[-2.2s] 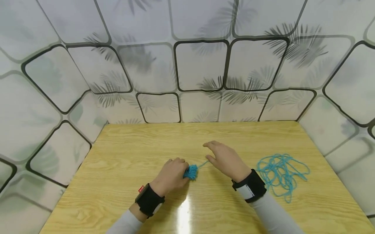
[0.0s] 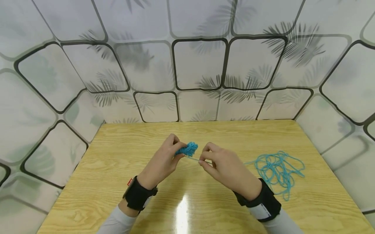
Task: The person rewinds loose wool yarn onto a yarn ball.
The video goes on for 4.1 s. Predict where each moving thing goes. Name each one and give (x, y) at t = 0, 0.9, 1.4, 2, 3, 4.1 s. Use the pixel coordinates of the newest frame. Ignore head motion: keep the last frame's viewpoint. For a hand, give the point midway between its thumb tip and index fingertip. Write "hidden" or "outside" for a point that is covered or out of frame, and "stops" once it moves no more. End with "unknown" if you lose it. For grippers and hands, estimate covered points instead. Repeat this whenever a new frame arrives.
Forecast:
blue yarn ball: (187, 150) (200, 173) (198, 164) (186, 146) (186, 146) (194, 168)
left hand: (186, 152) (199, 177) (196, 167) (187, 150) (186, 150) (193, 171)
right hand: (199, 164) (203, 150) (199, 155) (192, 162) (191, 165) (199, 161)

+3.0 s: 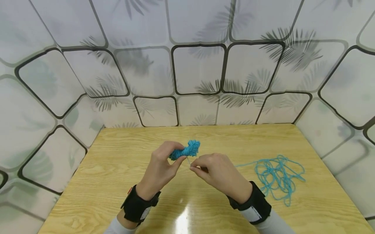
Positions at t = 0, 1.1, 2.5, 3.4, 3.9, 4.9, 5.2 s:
blue yarn ball: (185, 151) (193, 173) (183, 155) (185, 154) (188, 162) (200, 184) (196, 173)
loose blue yarn: (277, 176) (276, 176) (275, 177) (270, 179) stops
left hand: (185, 154) (192, 175) (184, 157) (185, 155) (187, 164) (199, 186) (194, 176)
right hand: (190, 169) (198, 165) (188, 167) (191, 175) (196, 174) (197, 162) (197, 164)

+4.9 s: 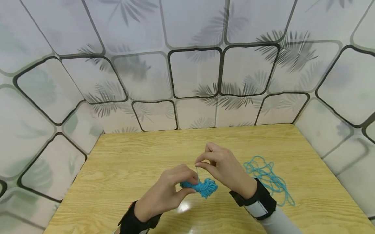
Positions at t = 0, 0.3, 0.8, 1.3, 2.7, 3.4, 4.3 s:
blue yarn ball: (199, 187) (195, 176) (181, 157) (175, 153) (194, 181) (198, 187) (184, 158)
loose blue yarn: (267, 179) (267, 178) (266, 179) (253, 180) (224, 200) (225, 202) (225, 205)
left hand: (197, 189) (192, 179) (180, 161) (175, 155) (192, 182) (195, 188) (184, 162)
right hand: (196, 165) (195, 167) (191, 174) (190, 179) (197, 163) (195, 165) (194, 176)

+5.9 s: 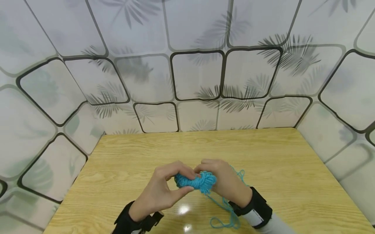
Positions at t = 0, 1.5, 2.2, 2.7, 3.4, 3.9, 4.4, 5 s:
blue yarn ball: (196, 182) (186, 165) (196, 192) (194, 183) (182, 161) (177, 155) (191, 184) (197, 199)
left hand: (194, 184) (186, 168) (195, 192) (191, 184) (183, 163) (178, 157) (192, 185) (195, 199)
right hand: (195, 177) (195, 180) (199, 173) (200, 176) (193, 181) (195, 186) (198, 180) (198, 177)

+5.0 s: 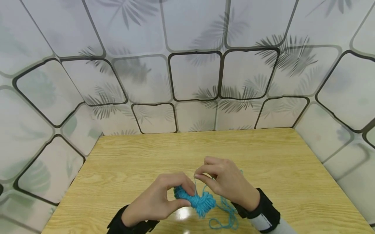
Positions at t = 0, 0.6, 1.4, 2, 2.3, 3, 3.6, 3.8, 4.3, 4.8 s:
blue yarn ball: (195, 200) (187, 172) (185, 165) (185, 173) (190, 186) (192, 187) (183, 166) (182, 164) (180, 162) (180, 166)
left hand: (193, 200) (186, 174) (185, 168) (185, 177) (189, 189) (188, 188) (184, 169) (183, 167) (181, 165) (181, 170)

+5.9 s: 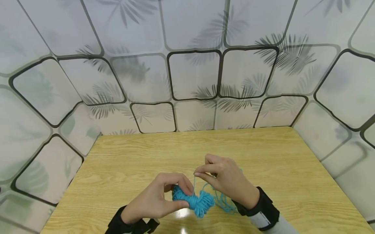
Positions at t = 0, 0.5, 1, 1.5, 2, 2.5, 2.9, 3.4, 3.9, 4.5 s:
blue yarn ball: (193, 201) (186, 176) (182, 166) (182, 163) (183, 168) (189, 194) (190, 202) (189, 185) (182, 169) (183, 172)
left hand: (189, 201) (182, 178) (183, 170) (182, 168) (183, 172) (189, 196) (189, 201) (185, 185) (183, 173) (184, 175)
right hand: (195, 175) (196, 180) (191, 184) (192, 183) (195, 183) (198, 179) (196, 178) (197, 180) (190, 185) (194, 184)

